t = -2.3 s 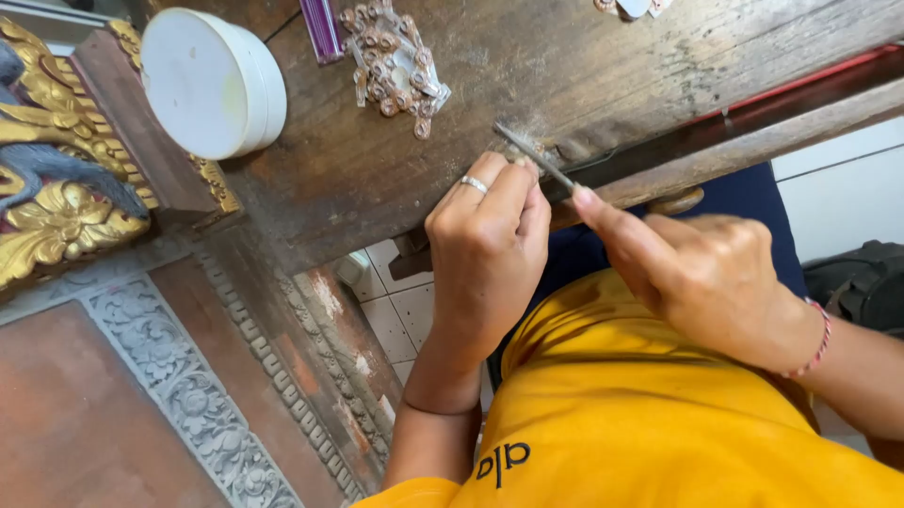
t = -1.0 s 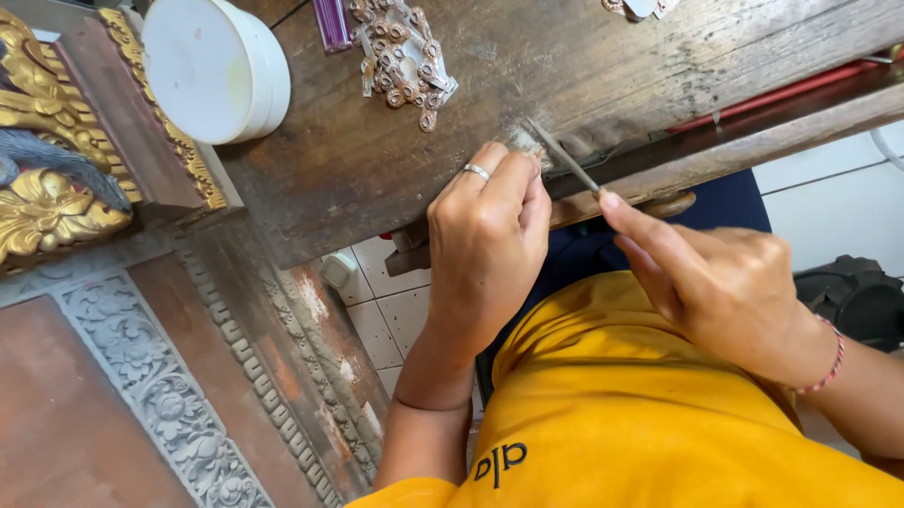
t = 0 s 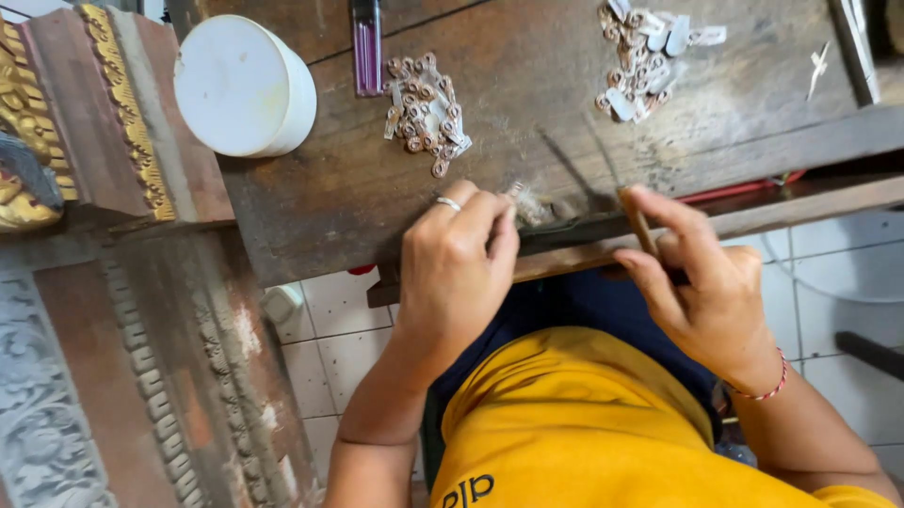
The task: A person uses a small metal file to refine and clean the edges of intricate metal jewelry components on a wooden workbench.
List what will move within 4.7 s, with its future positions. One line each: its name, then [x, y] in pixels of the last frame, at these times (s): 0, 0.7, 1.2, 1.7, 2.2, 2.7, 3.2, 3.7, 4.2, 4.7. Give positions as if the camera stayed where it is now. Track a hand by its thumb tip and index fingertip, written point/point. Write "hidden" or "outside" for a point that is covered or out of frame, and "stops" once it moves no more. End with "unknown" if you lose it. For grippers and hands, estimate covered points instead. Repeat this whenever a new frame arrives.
small metal file with wooden handle: [619, 183] [696, 45] [608, 193] [587, 180] [548, 208] [566, 220] [534, 206] [539, 208] [554, 237] [557, 244]
small filigree metal jewelry piece: [508, 198] [471, 110] stops
small filigree metal jewelry piece: hidden [651, 119] [583, 253] [543, 236] [521, 210] [522, 204] [533, 200] stops
left hand: [503, 208]/[503, 220] [528, 221]/[523, 206] [554, 263]/[562, 256] [539, 255]/[535, 234] [517, 216]/[513, 204] [508, 211]/[514, 229] [510, 216]/[508, 241] stops
right hand: [625, 254]/[643, 192] [670, 113]/[673, 127] [594, 247]/[604, 240] [581, 240]/[582, 208] [583, 263]/[568, 239] [601, 278]/[588, 246] [575, 262]/[557, 234] [577, 267]/[563, 234] [591, 292]/[575, 261] [595, 307]/[583, 272]

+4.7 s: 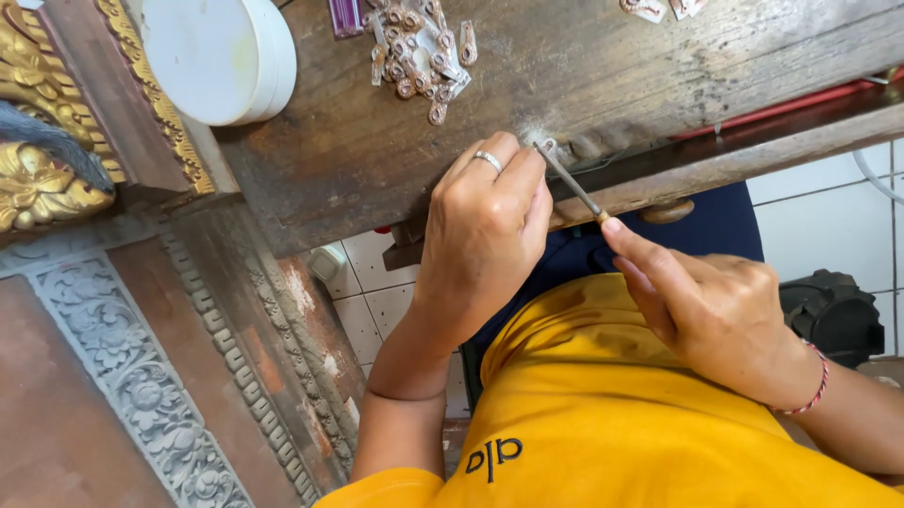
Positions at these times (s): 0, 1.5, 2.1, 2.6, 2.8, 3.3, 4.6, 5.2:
small metal file with wooden handle: [583, 196] [590, 196] [597, 183] [568, 149] [586, 187] [574, 182] [596, 195] [583, 196]
left hand: [521, 169]/[521, 201] [530, 167]/[534, 186] [533, 164]/[531, 186] [533, 168]/[537, 187] [536, 168]/[534, 193] [533, 162]/[535, 186] [535, 170]/[541, 188] [527, 172]/[528, 208]
right hand: [629, 264]/[614, 227] [630, 257]/[621, 220] [635, 247]/[627, 211] [605, 216]/[594, 176] [628, 247]/[617, 213] [619, 229]/[598, 205] [635, 260]/[626, 222] [625, 260]/[613, 223]

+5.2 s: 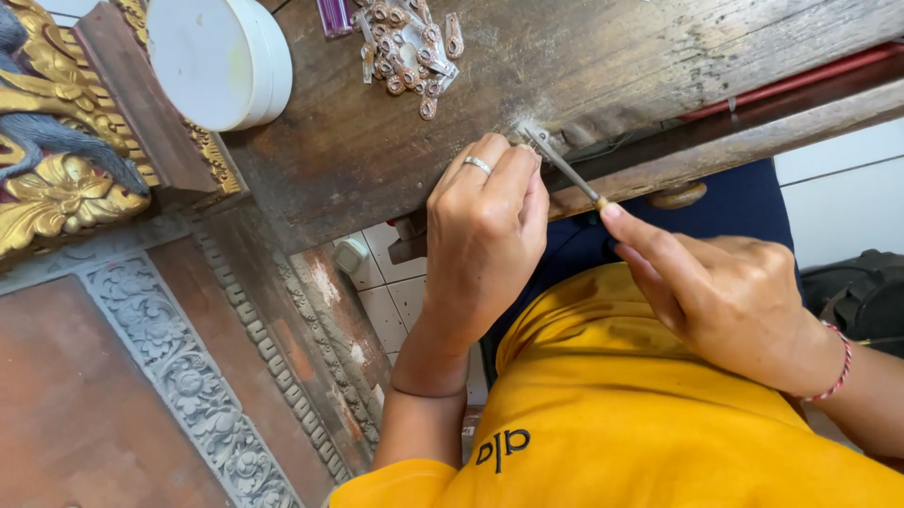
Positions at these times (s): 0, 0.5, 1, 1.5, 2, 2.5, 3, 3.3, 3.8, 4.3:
small metal file with wooden handle: [582, 185] [574, 168] [580, 146] [545, 146] [591, 192] [579, 162] [569, 161] [600, 193] [575, 156] [568, 162]
right hand: [627, 248]/[612, 211] [616, 235]/[605, 195] [627, 213]/[609, 175] [606, 201]/[568, 171] [636, 250]/[623, 219] [623, 223]/[609, 189] [614, 220]/[596, 186] [647, 254]/[631, 219] [621, 229]/[606, 185] [613, 236]/[594, 191]

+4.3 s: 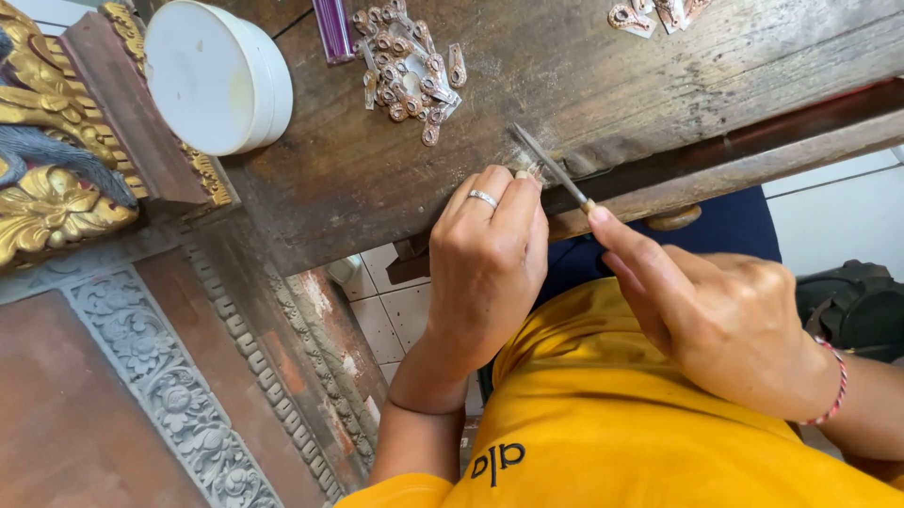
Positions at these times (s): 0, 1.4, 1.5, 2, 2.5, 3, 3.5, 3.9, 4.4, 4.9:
small metal file with wooden handle: [571, 186] outside outside outside outside outside outside outside outside [638, 142]
small filigree metal jewelry piece: [534, 169] [481, 6] outside outside outside [452, 7] [459, 5] [456, 10] outside [525, 191]
left hand: [524, 182]/[525, 221] [459, 23]/[458, 28] [456, 4]/outside [444, 13]/outside [449, 12]/outside [456, 11]/outside [462, 17]/outside [466, 27]/outside outside [529, 199]/[519, 195]
right hand: [616, 260]/[597, 216] outside outside outside outside outside outside outside outside [667, 204]/[668, 156]

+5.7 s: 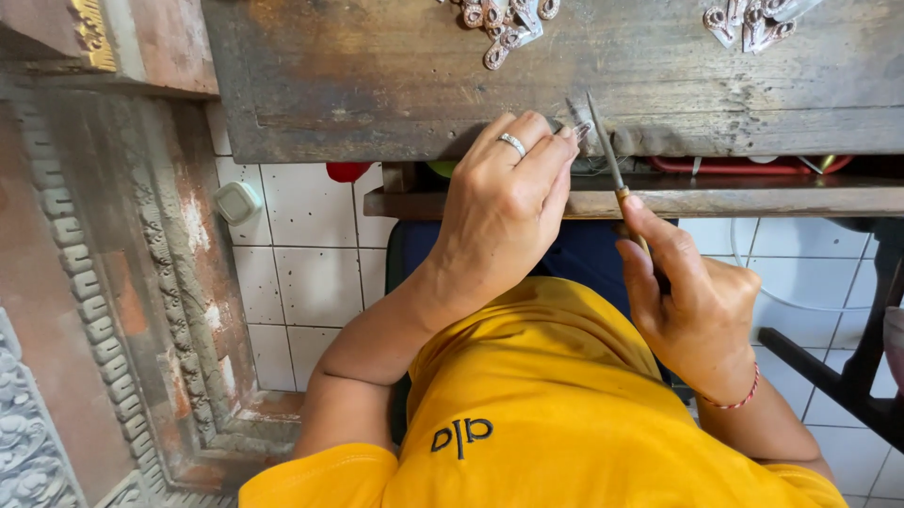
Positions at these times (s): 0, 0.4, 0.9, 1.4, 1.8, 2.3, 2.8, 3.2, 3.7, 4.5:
small metal file with wooden handle: [616, 172] [594, 164] [602, 188] [597, 190] [601, 184] [607, 176] [760, 89] outside [680, 89] [658, 123]
small filigree metal jewelry piece: [579, 131] [581, 132] [581, 127] [579, 132] [575, 132] [575, 131] [559, 95] [533, 30] stops
small filigree metal jewelry piece: hidden hidden hidden hidden hidden hidden hidden [703, 26] [657, 137] [598, 140]
left hand: [561, 142]/[573, 141] [559, 139]/[567, 151] [566, 135]/[570, 144] [568, 135]/[571, 151] [572, 130]/[559, 166] [570, 131]/[566, 158] [559, 107]/[563, 110] [550, 28]/[515, 55] [668, 147]/[667, 149] [593, 148]/[594, 140]
right hand: [638, 239]/[635, 205] [618, 225]/[610, 195] [626, 245]/[621, 220] [623, 248]/[617, 222] [622, 250]/[619, 217] [625, 248]/[625, 211] [725, 166]/[777, 112] [711, 34]/[748, 49] [666, 161]/[666, 141] [650, 197]/[697, 122]

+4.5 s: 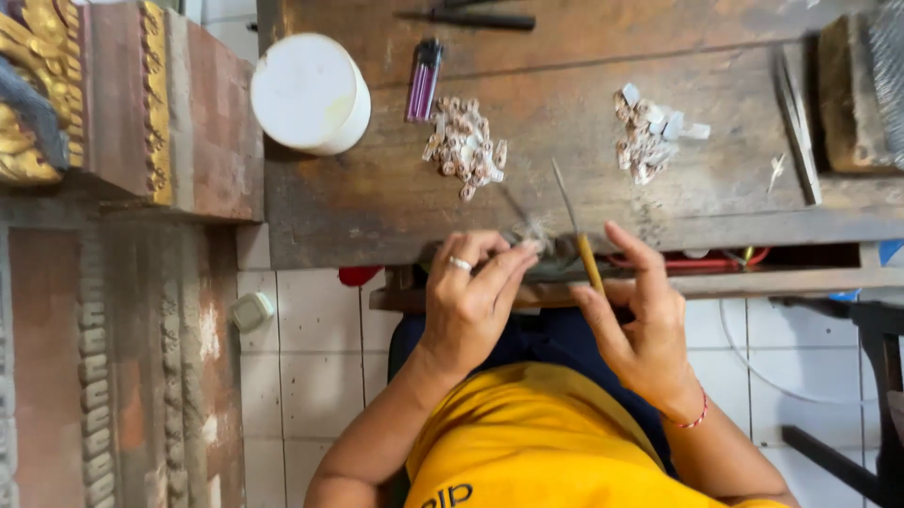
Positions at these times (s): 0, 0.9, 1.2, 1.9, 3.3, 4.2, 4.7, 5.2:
small metal file with wooden handle: [581, 233] [568, 280] [560, 276] [579, 251] [560, 238] [576, 271] [543, 249] [571, 288]
right hand: [585, 286]/[607, 231] [586, 328]/[584, 292] [575, 320]/[570, 290] [599, 302]/[599, 274] [581, 287]/[577, 258] [597, 323]/[594, 298] [568, 296]/[557, 271] [593, 335]/[589, 315]

